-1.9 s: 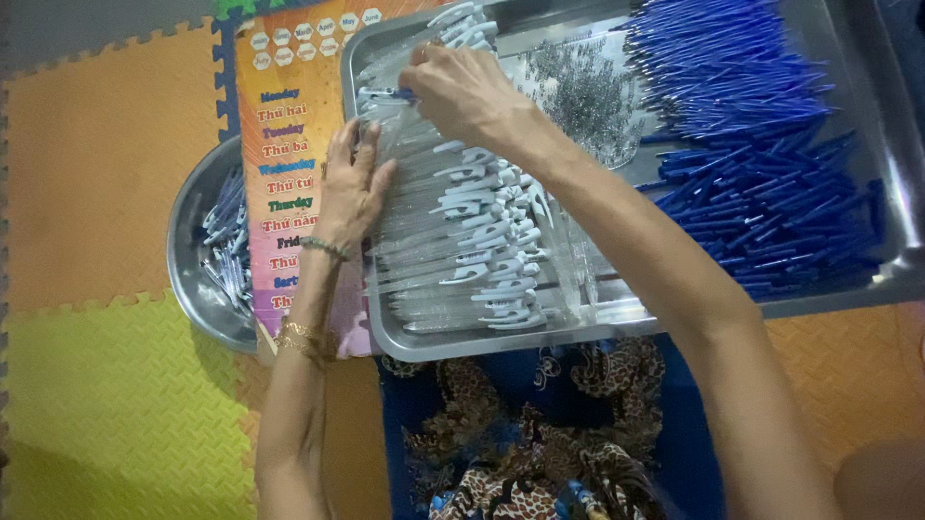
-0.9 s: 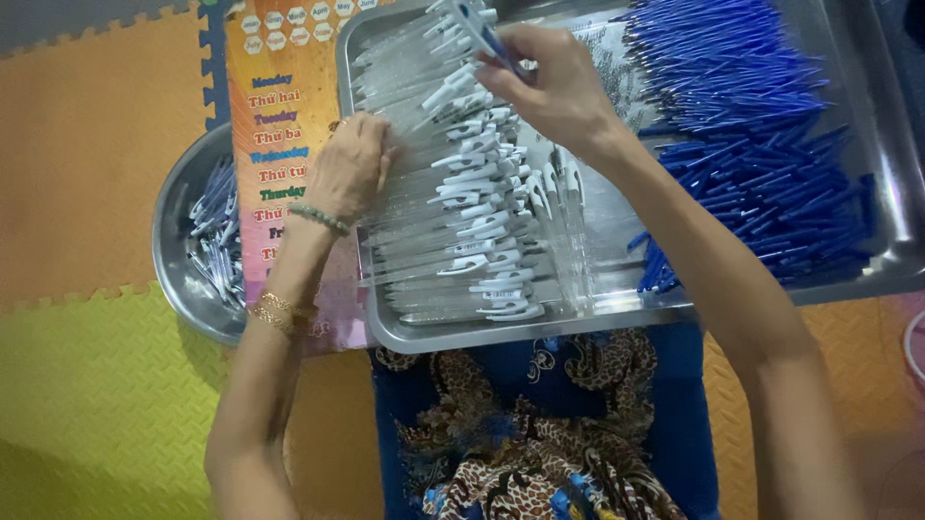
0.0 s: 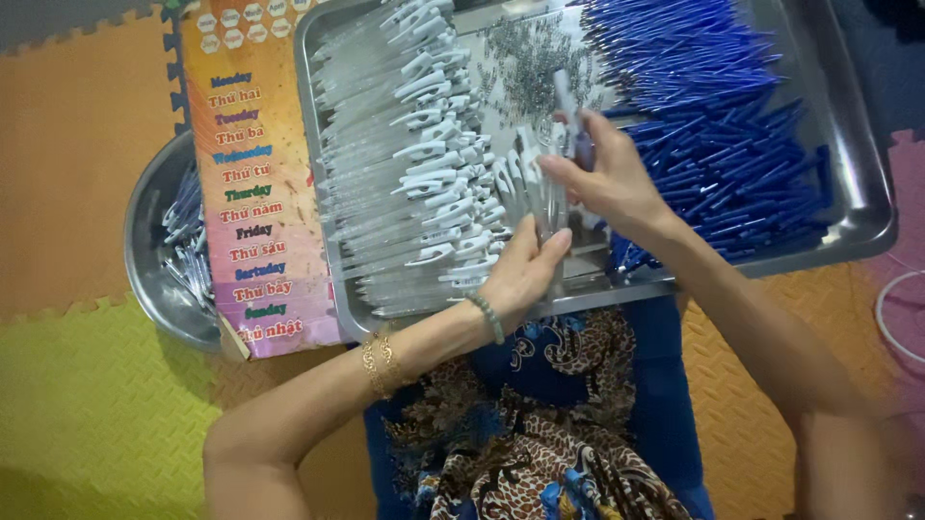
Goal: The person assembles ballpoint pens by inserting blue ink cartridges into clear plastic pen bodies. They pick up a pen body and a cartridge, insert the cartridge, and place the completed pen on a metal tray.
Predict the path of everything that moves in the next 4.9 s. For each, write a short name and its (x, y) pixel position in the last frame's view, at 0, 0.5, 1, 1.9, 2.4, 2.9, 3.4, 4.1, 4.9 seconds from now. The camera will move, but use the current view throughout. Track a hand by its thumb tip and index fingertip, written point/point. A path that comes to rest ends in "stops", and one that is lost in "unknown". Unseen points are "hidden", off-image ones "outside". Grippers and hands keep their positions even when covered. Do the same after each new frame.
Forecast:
assembled pen with blue cartridge: (580, 140) (555, 147) (569, 168) (586, 173) (583, 185) (554, 160) (550, 161) (562, 169) (558, 174)
bunch of clear pen bodies: hidden hidden (420, 264) (423, 262) (521, 217) (528, 209) stops
left hand: (577, 237)/(566, 236) (566, 279)/(534, 201) (367, 285)/(359, 252) (376, 257)/(381, 250) (529, 266)/(541, 250) (339, 227)/(332, 182) (337, 243)/(322, 185) (341, 245)/(345, 198) (342, 256)/(341, 214)
right hand: (549, 162)/(560, 118) (527, 166)/(534, 117) (545, 182)/(556, 162) (563, 188)/(558, 165) (531, 225)/(537, 197) (521, 186)/(546, 186) (520, 186)/(546, 144) (538, 184)/(556, 154) (539, 183)/(548, 158)

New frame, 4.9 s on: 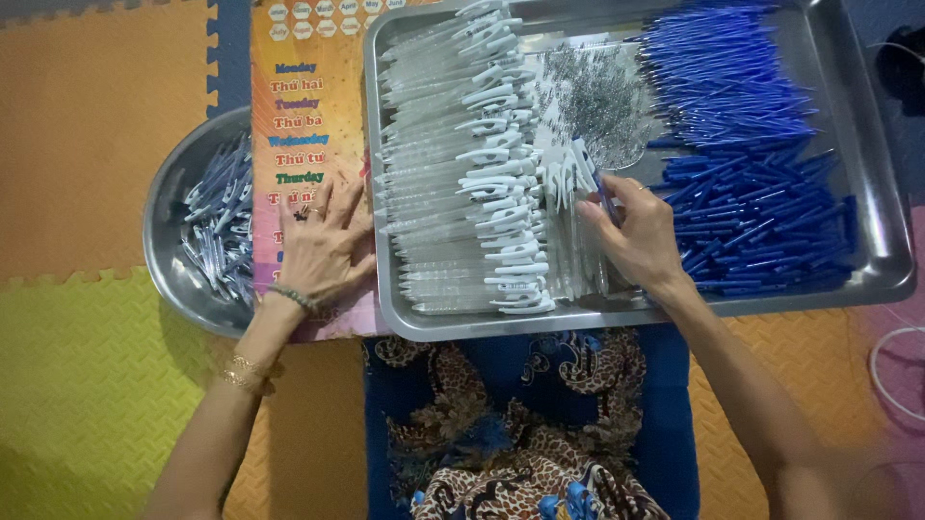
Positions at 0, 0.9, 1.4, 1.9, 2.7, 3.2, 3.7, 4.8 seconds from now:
assembled pen with blue cartridge: (603, 195) (608, 194) (602, 192) (597, 196) (602, 203) (609, 198) (601, 216) hidden
clear pen body with white clip: hidden hidden hidden hidden (348, 32) (348, 96) (259, 134) hidden
left hand: (379, 251)/(382, 211) (380, 227)/(371, 174) (361, 231)/(352, 176) (392, 263)/(380, 183) (355, 83)/(364, 51) (325, 128)/(333, 128) (269, 136)/(265, 122) (540, 278)/(558, 243)
right hand: (585, 201)/(594, 179) (587, 201)/(597, 179) (585, 206)/(593, 184) (584, 212)/(591, 188) (588, 218)/(592, 197) (595, 216)/(596, 194) (581, 225)/(590, 200) (705, 211)/(692, 215)

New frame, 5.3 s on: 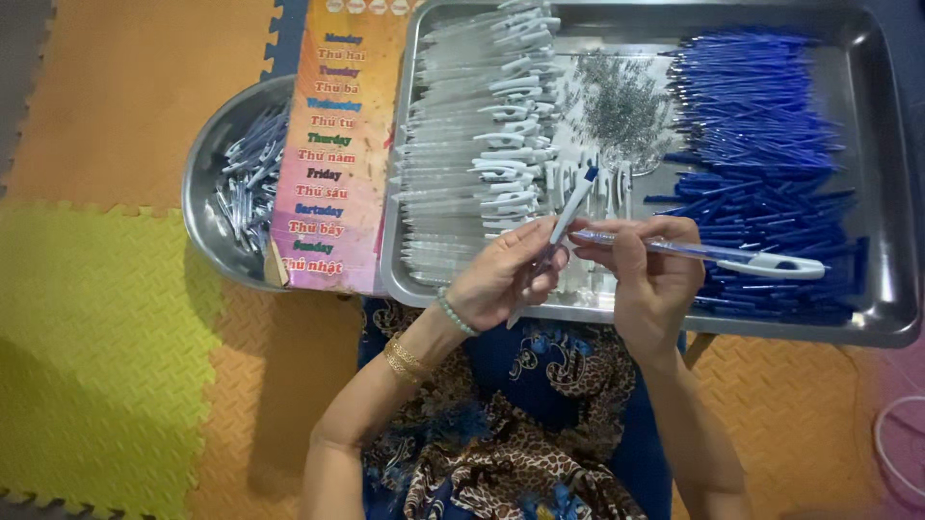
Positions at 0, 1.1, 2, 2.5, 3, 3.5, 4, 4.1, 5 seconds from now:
assembled pen with blue cartridge: (699, 253) (684, 306) (674, 171) (794, 199) (799, 214) (670, 197) (665, 191) (676, 192) (886, 123)
clear pen body with white clip: (552, 243) (567, 255) (574, 268) (567, 281) (578, 240) (567, 178) (568, 161) (558, 169) (550, 192)
small blue pen push button: (591, 173) (596, 188) (623, 218) hidden hidden hidden hidden (616, 204) hidden
left hand: (548, 225)/(572, 223) (564, 240)/(585, 226) (585, 252)/(612, 246) (586, 248)/(618, 247) (608, 246)/(615, 221) (579, 203)/(577, 208) (598, 194)/(601, 192) (581, 191)/(599, 184) (588, 201)/(621, 172)
right hand: (629, 228)/(636, 235) (589, 260)/(604, 263) (639, 183)/(628, 213) (765, 192)/(755, 217) (746, 206)/(712, 214) (631, 198)/(610, 201) (619, 202)/(603, 205) (629, 198)/(613, 199) (834, 110)/(819, 123)

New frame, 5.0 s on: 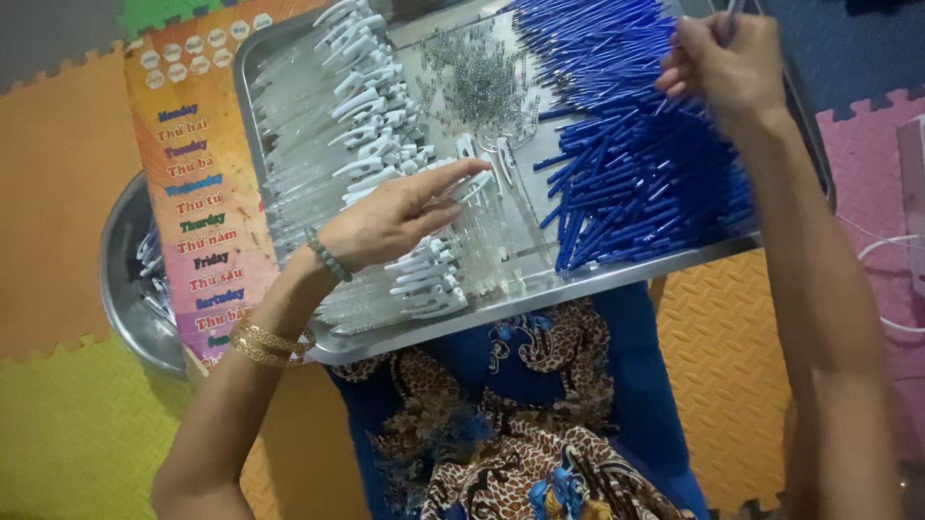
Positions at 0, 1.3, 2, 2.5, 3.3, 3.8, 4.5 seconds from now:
assembled pen with blue cartridge: (730, 22) (533, 122) (536, 132) (558, 133) (550, 138) (697, 101) (538, 125)
clear pen body with white clip: (422, 214) (434, 134) (428, 140) (398, 147) (442, 162) (511, 212) (508, 218)
left hand: (461, 211)/(487, 166) (502, 159)/(482, 161) (496, 166)/(472, 175) (450, 150)/(447, 159) (456, 178)/(466, 179) (528, 194)/(506, 197) (511, 217)/(512, 185)
right hand: (677, 24)/(669, 40) (490, 143)/(481, 160) (500, 153)/(489, 175) (515, 157)/(490, 154) (532, 179)/(516, 156) (647, 125)/(624, 112) (561, 129)/(573, 143)

